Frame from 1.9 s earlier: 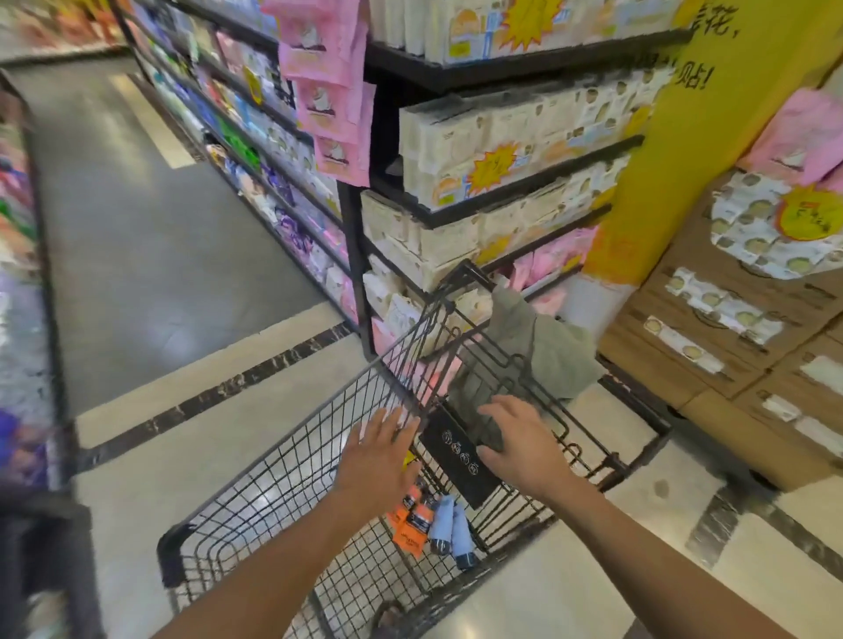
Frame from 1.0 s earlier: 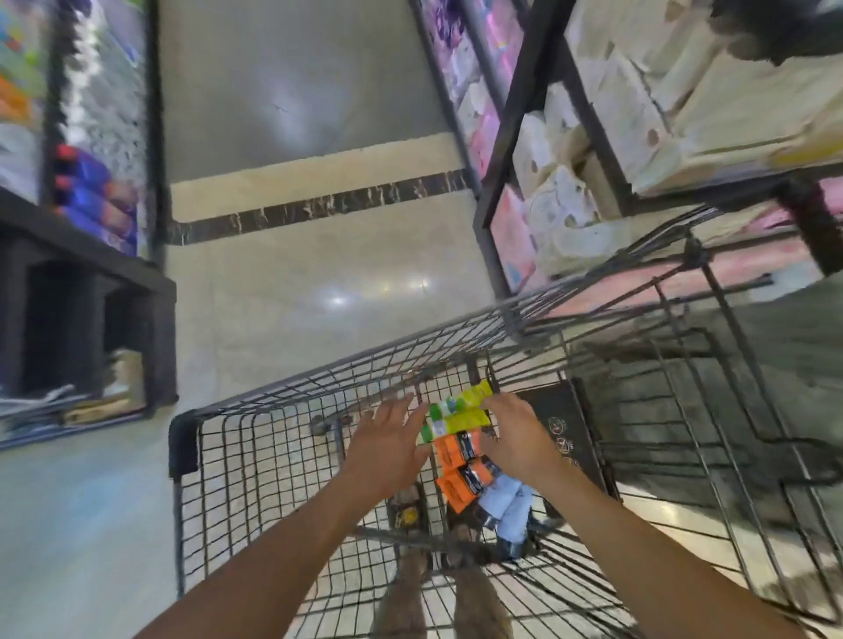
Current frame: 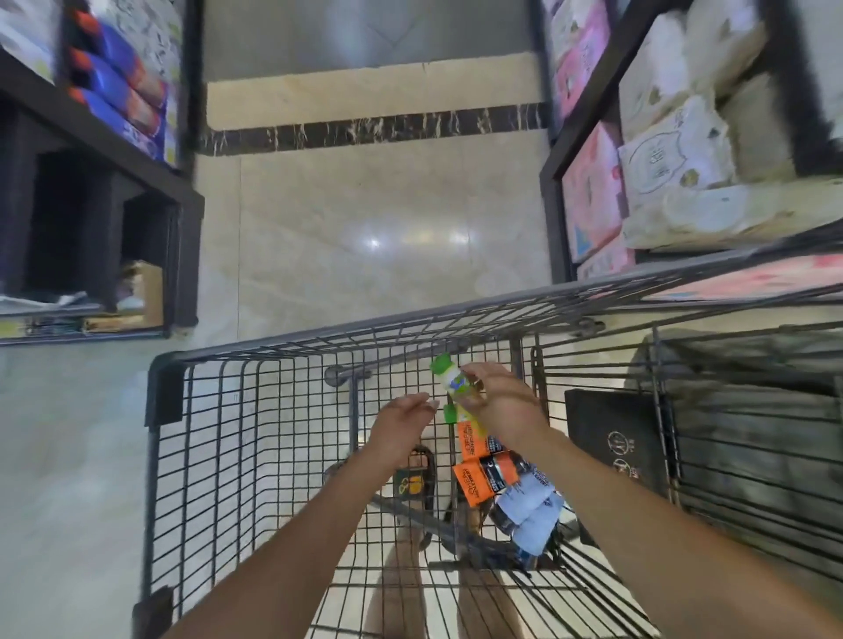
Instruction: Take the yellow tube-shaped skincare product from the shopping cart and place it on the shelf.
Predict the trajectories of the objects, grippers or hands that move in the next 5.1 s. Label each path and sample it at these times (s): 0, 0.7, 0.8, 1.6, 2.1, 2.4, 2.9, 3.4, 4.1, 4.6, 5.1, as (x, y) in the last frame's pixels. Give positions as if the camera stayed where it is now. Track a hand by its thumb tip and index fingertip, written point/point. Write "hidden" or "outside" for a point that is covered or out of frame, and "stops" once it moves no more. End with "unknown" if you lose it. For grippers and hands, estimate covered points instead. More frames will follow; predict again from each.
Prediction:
yellow tube with green cap: (461, 391) (406, 438) (403, 441) (377, 448) (197, 610) outside hidden hidden hidden hidden hidden
yellow tube with green cap: (462, 414) (470, 404) (468, 406) (461, 411) (344, 527) outside hidden hidden hidden hidden hidden
left hand: (432, 408)/(431, 402) (397, 418)/(413, 422) (395, 421)/(410, 424) (360, 410)/(389, 417) (160, 541)/(244, 517) outside unknown
right hand: (457, 396)/(460, 376) (470, 411)/(469, 393) (467, 415)/(467, 395) (457, 375)/(445, 365) (295, 487)/(316, 403) outside unknown

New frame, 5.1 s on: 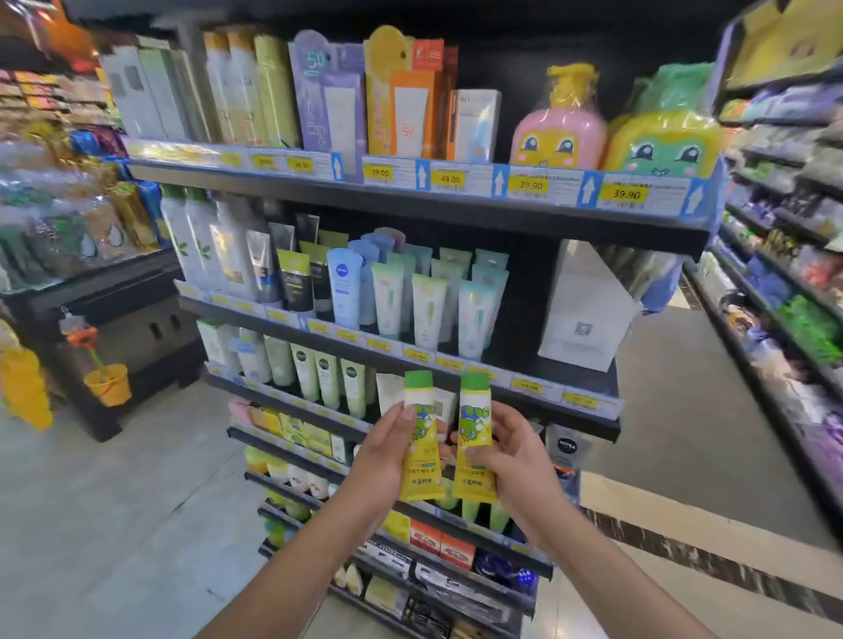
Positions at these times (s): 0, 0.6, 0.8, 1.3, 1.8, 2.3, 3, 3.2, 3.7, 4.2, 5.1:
yellow tube with green cap: (421, 437) (477, 386) (473, 378) (467, 373) (466, 372) (499, 345) (539, 304) (532, 311) (517, 324) stops
yellow tube with green cap: (474, 437) (563, 350) (560, 324) (531, 317) (531, 316) (525, 292) stops
left hand: (419, 401)/(432, 411) (471, 361)/(486, 375) (468, 355)/(484, 367) (465, 353)/(480, 367) (465, 354)/(480, 362) (492, 334)/(510, 323) (456, 386)/(467, 355) (454, 392)/(467, 355) (467, 389)/(466, 356) (464, 392)/(464, 358) (656, 609)/(675, 535)
right hand: (464, 454)/(475, 410) (568, 361)/(559, 332) (571, 335)/(568, 311) (535, 305)/(536, 284) (537, 307)/(540, 270) (493, 373)/(502, 348) (545, 301)/(561, 280) (534, 307)/(543, 292) (520, 325)/(525, 310) (532, 356)/(541, 337) outside

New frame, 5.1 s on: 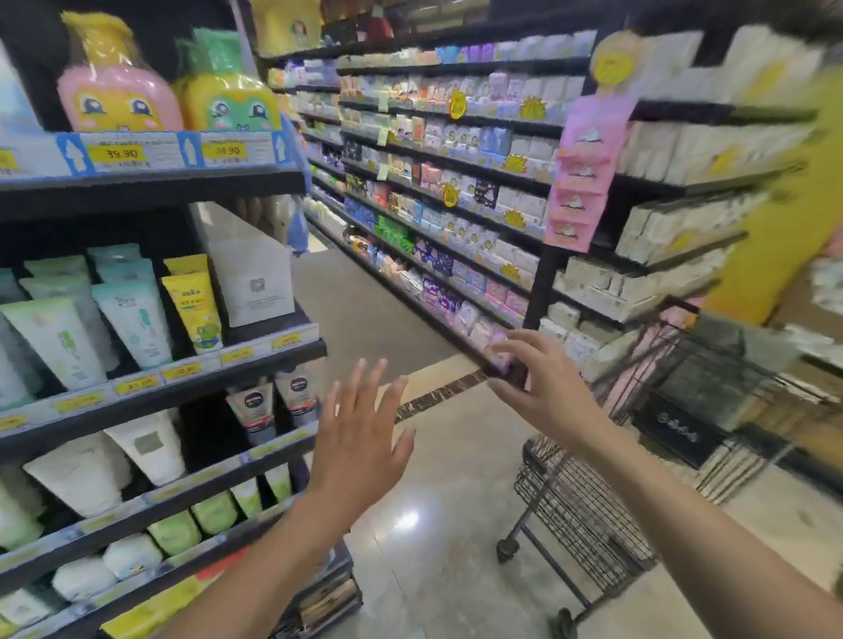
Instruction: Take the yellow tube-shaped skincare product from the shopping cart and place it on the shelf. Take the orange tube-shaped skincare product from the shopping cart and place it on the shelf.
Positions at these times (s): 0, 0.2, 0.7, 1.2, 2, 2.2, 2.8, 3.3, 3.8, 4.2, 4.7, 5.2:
orange L'Oreal tube: hidden (635, 482) (635, 482) (635, 482) (635, 482) (635, 482) (635, 482) (635, 482) (637, 481) (633, 483) (626, 504) (635, 506)
left hand: (409, 430)/(396, 382) (542, 458)/(528, 403) (837, 547)/(824, 480) outside outside outside/(829, 390) (721, 392)/(700, 372) (677, 449)/(652, 436) (652, 469)/(635, 463) (644, 473)/(634, 464) (640, 482)/(622, 480) (647, 482)/(638, 479)
right hand: (490, 381)/(490, 348) (620, 424)/(621, 383) outside outside outside outside (747, 400)/(732, 385) (706, 459)/(691, 452) (699, 492)/(684, 486) (696, 491)/(681, 485) (671, 487)/(647, 481) (664, 481)/(648, 472)

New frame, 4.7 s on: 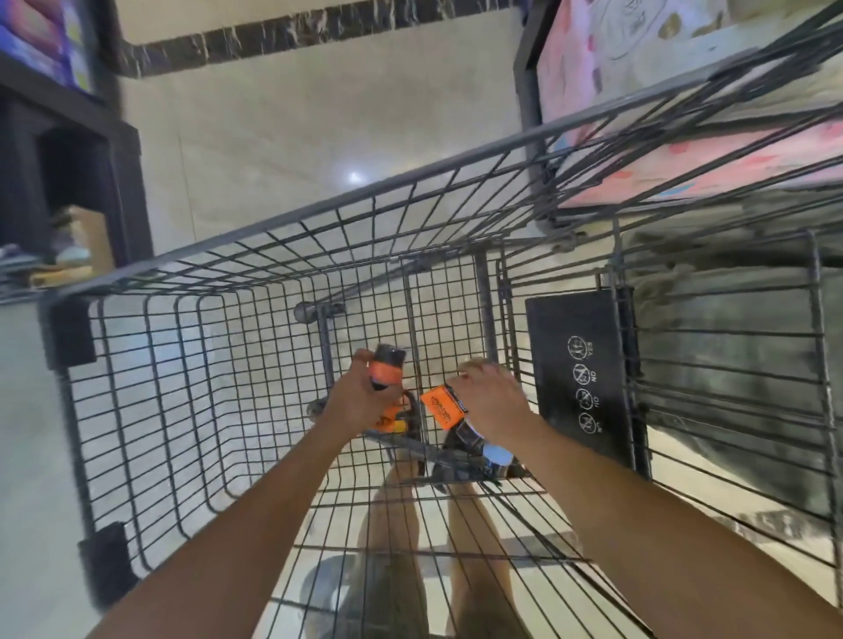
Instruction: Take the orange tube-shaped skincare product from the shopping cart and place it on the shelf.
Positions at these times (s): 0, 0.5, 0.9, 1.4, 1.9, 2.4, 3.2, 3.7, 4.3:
orange L'Oreal tube: (386, 386) (358, 414) (332, 449) (80, 573) outside hidden hidden hidden hidden
orange L'Oreal tube: (454, 402) (438, 385) (424, 403) (174, 555) hidden hidden hidden hidden hidden
left hand: (398, 389)/(380, 367) (372, 415)/(360, 402) (353, 454)/(331, 439) outside/(7, 586) unknown
right hand: (471, 409)/(452, 376) (449, 407)/(450, 374) (416, 437)/(433, 402) (113, 625)/(142, 539) unknown

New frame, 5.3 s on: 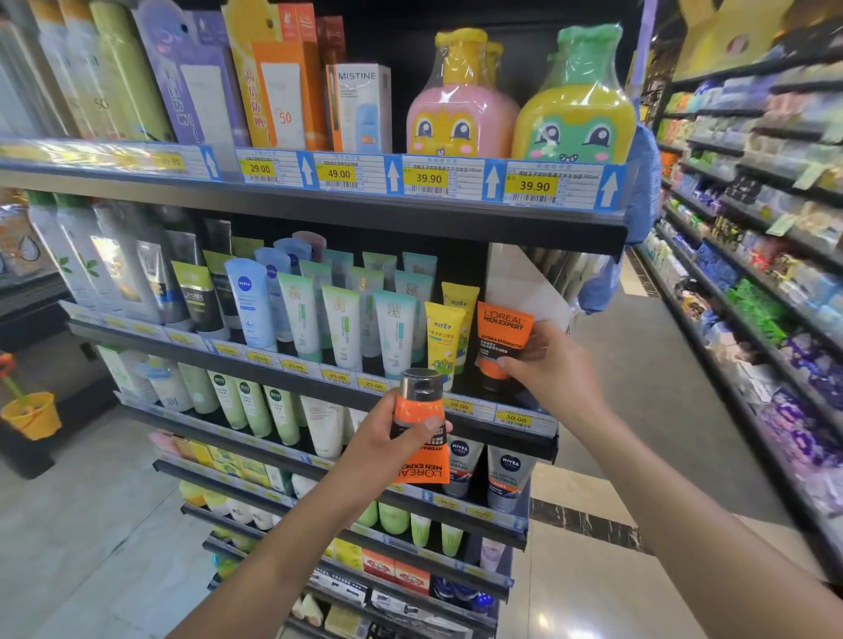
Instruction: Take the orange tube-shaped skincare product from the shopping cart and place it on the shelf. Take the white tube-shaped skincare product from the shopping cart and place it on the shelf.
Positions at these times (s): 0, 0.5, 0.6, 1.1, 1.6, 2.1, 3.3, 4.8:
orange L'Oreal tube: (421, 427) (454, 392) (460, 381) (522, 339) (489, 351) (490, 357) (465, 361) hidden
left hand: (443, 411)/(435, 400) (441, 365)/(452, 358) (445, 360)/(458, 350) (417, 435)/(418, 376) (416, 439)/(414, 378) (417, 441)/(413, 379) (484, 519)/(484, 442) unknown
right hand: (497, 359)/(518, 333) (449, 418)/(466, 376) (463, 408)/(478, 366) (533, 313)/(533, 309) (492, 334)/(494, 323) (491, 348)/(498, 330) (608, 556)/(641, 500) unknown

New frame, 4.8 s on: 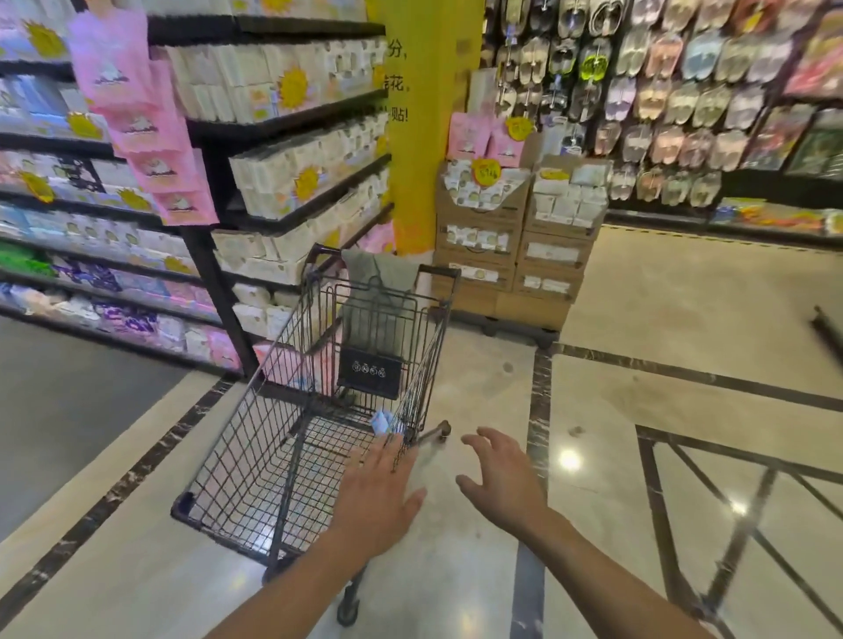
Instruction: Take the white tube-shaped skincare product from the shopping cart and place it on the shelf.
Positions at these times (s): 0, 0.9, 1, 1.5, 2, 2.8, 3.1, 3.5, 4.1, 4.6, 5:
bluish-white L'Oreal tube: (379, 420) (379, 420) (379, 420) (379, 420) (379, 420) (378, 420) (368, 419) (351, 436) (339, 451) (328, 426) (325, 417)
bluish-white L'Oreal tube: (386, 426) (386, 426) (386, 426) (386, 426) (386, 426) (386, 426) (393, 420) (391, 432) (394, 439) (373, 418) (362, 400)
left hand: (417, 496)/(404, 465) (419, 374)/(412, 364) (417, 360)/(408, 351) (390, 374)/(379, 377) (368, 398)/(353, 395) (388, 419)/(377, 428) (379, 422)/(371, 427) (367, 435)/(350, 442) (355, 442)/(337, 457) (342, 423)/(324, 431) (343, 411)/(322, 421)
right hand: (457, 474)/(463, 433) (445, 364)/(444, 346) (441, 354)/(437, 338) (405, 353)/(397, 349) (393, 384)/(393, 387) (406, 423)/(407, 426) (398, 418)/(400, 421) (385, 433)/(395, 429) (394, 444)/(399, 423) (368, 421)/(376, 414) (366, 404)/(363, 396)

